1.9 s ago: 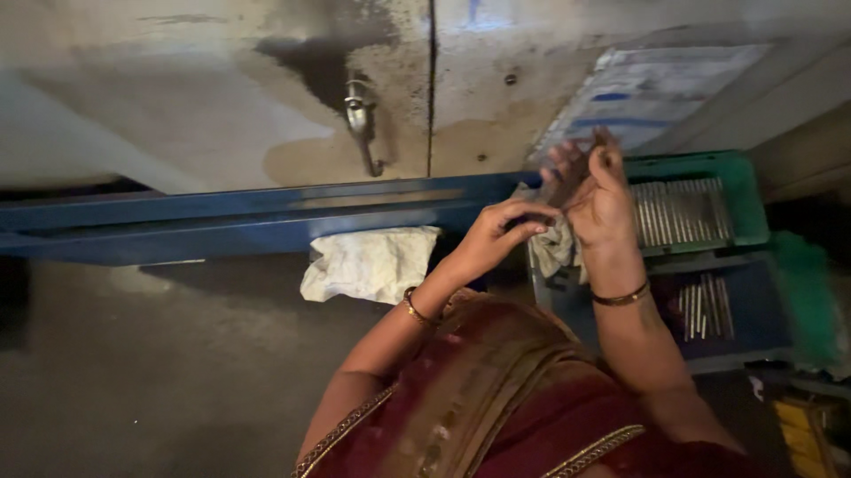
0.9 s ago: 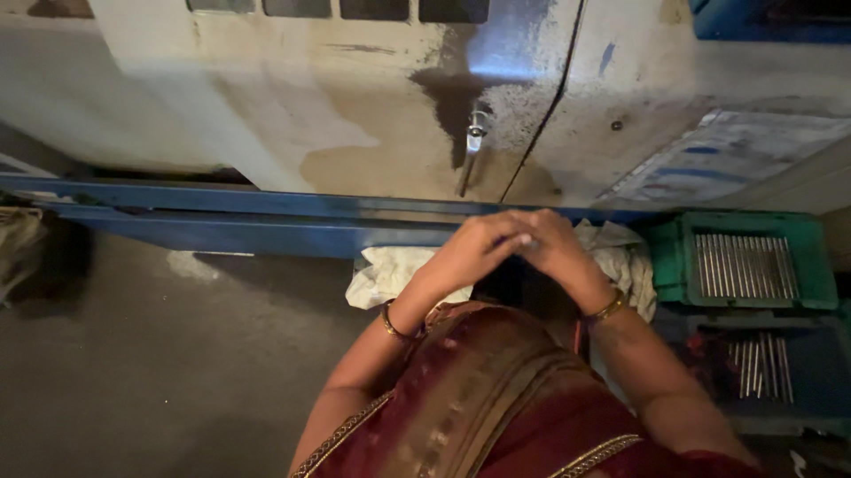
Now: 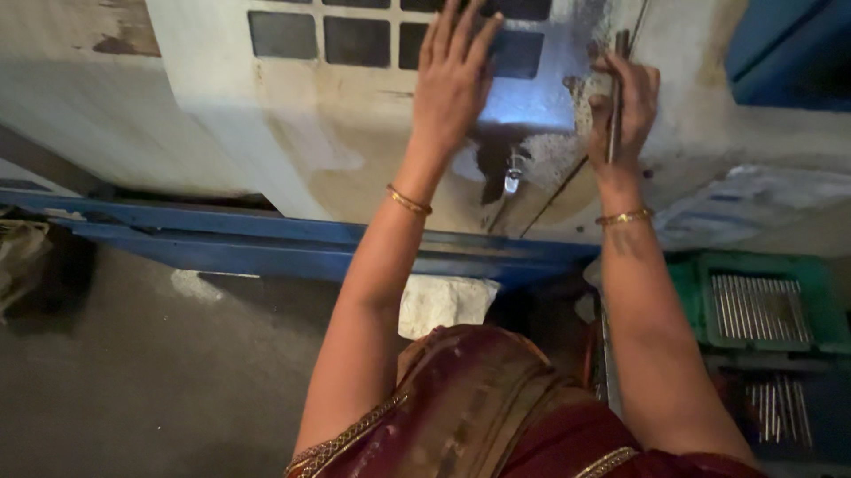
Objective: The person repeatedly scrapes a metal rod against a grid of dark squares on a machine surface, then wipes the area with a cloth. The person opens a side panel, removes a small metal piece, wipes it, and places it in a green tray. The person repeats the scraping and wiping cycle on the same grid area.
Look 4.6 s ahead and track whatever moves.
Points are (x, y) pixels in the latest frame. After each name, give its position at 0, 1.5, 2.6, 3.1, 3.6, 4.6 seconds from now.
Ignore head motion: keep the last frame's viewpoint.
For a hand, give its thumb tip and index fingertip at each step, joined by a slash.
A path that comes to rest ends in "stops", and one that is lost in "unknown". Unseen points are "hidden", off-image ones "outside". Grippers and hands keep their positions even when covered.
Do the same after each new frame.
dark metal rod: (617, 97) (614, 107) (599, 81) (576, 82) (572, 83) (561, 77)
left hand: (485, 58)/(493, 13) (514, 55)/(501, 2) (541, 78)/(520, 5) (539, 78)/(520, 6) (537, 79)/outside (540, 81)/outside
right hand: (591, 99)/(608, 57) (587, 100)/(606, 70) (579, 61)/(603, 13) (539, 86)/(586, 52) (530, 93)/(575, 58) (528, 86)/(563, 52)

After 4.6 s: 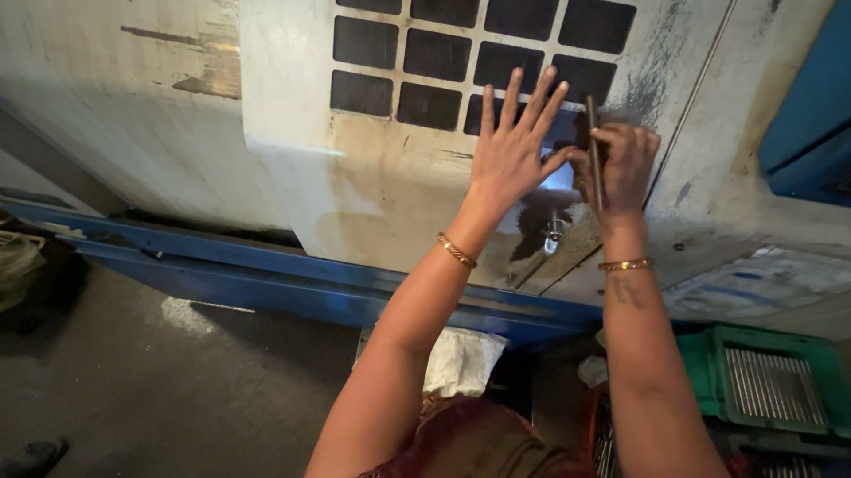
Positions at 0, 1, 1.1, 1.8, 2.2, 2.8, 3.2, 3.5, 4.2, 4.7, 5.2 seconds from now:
dark metal rod: (594, 153) (601, 153) (600, 154) (607, 156) (603, 152) (617, 152) (646, 159) (634, 162) (621, 168) stops
left hand: (577, 155)/(563, 83) (576, 153)/(563, 83) (575, 152)/(562, 82) (575, 150)/(563, 81) (576, 151)/(562, 83) (570, 150)/(557, 83) (564, 148)/(552, 81) stops
right hand: (563, 158)/(597, 132) (572, 147)/(600, 129) (571, 147)/(599, 129) (572, 154)/(602, 132) (573, 147)/(599, 129) (596, 138)/(614, 124) (639, 144)/(637, 132) (623, 148)/(622, 138) (604, 152)/(601, 145) stops

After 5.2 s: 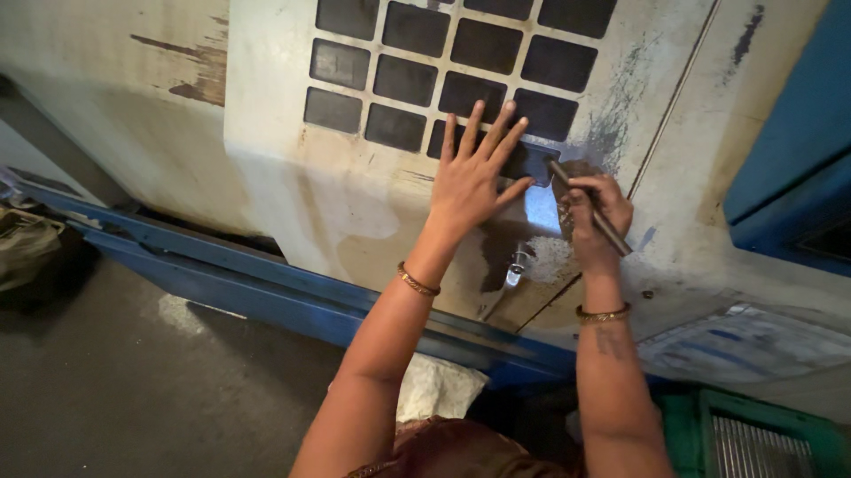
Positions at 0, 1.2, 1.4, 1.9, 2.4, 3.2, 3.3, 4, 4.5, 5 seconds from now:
dark metal rod: (589, 207) (587, 201) (587, 198) (587, 195) (619, 198) (628, 229) stops
left hand: (533, 182)/(523, 117) (531, 174)/(522, 111) (531, 172)/(522, 107) (532, 172)/(521, 108) (529, 171)/(521, 110) (531, 190)/(522, 144) (543, 210)/(537, 167) (521, 277)/(559, 240) stops
right hand: (571, 188)/(572, 183) (568, 180)/(570, 176) (566, 178)/(567, 175) (571, 177)/(568, 172) (604, 177)/(604, 167) (610, 208)/(626, 201) stops

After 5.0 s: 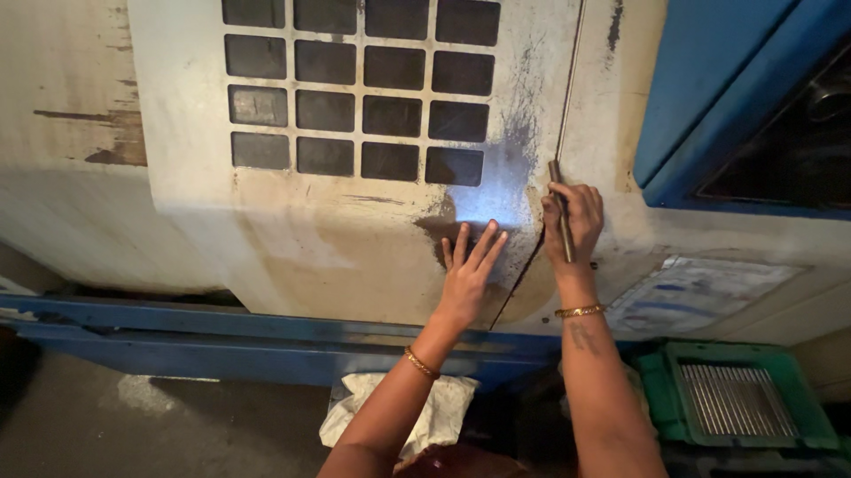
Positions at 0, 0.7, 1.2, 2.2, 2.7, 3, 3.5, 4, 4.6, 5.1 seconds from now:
left hand: (480, 274)/(504, 234) (477, 270)/(505, 234) (478, 276)/(505, 241) (477, 276)/(510, 241) (479, 277)/(513, 242) (484, 274)/(515, 238) (483, 273)/(517, 238) (483, 274)/(517, 240) (509, 251)/(516, 212) (486, 224)/(481, 188)
right hand: (542, 194)/(554, 187) (541, 197)/(552, 190) (548, 197)/(559, 187) (532, 199)/(551, 186) (538, 190)/(559, 177) (538, 182)/(556, 170) (534, 180)/(555, 167) (536, 183)/(556, 169) (537, 186)/(556, 175) (549, 194)/(566, 183)

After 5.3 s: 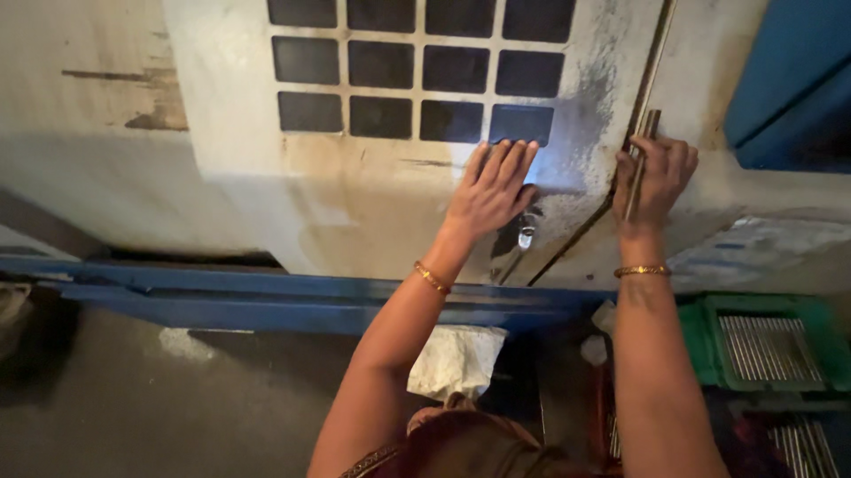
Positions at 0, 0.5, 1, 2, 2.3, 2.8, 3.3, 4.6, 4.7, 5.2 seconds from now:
sliding machine door with window grid: (412, 169) (332, 166) (244, 161) (117, 164) stops
dark metal rod: (641, 165) (641, 170) (637, 164) (479, 151) (434, 148) (423, 143) (414, 139) (398, 132) stops
left hand: (532, 185)/(530, 146) (458, 180)/(451, 142) (371, 162)/(358, 126) (339, 83)/(294, 44) (329, 96)/(289, 48) (324, 103)/(286, 61) (322, 101)/(284, 61) stops
right hand: (615, 150)/(634, 138) (618, 154)/(636, 143) (617, 149)/(630, 141) (452, 133)/(443, 137) (417, 96)/(403, 110) (420, 84)/(397, 86) (446, 78)/(415, 86) (364, 118)/(409, 95) stops

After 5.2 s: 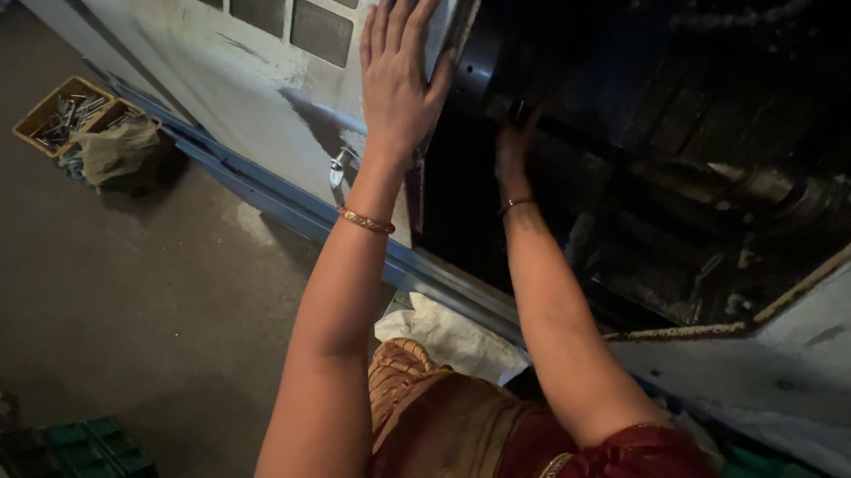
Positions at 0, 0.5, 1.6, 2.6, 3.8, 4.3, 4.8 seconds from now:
sliding machine door with window grid: (226, 52) (226, 52) (226, 50) (304, 74) (454, 144) (442, 135) (467, 156)
shiny machined metal rod: hidden hidden outside (607, 403) hidden outside (622, 457)
left hand: (448, 51)/outside (458, 44)/outside (383, 161)/(359, 118) (439, 213)/(419, 180) (547, 295)/(546, 277) (549, 304)/(539, 276) (610, 413)/(615, 422)
right hand: (494, 86)/(557, 67) (486, 109)/(529, 84) outside (596, 395)/(603, 383) outside outside (613, 477)/(628, 471)

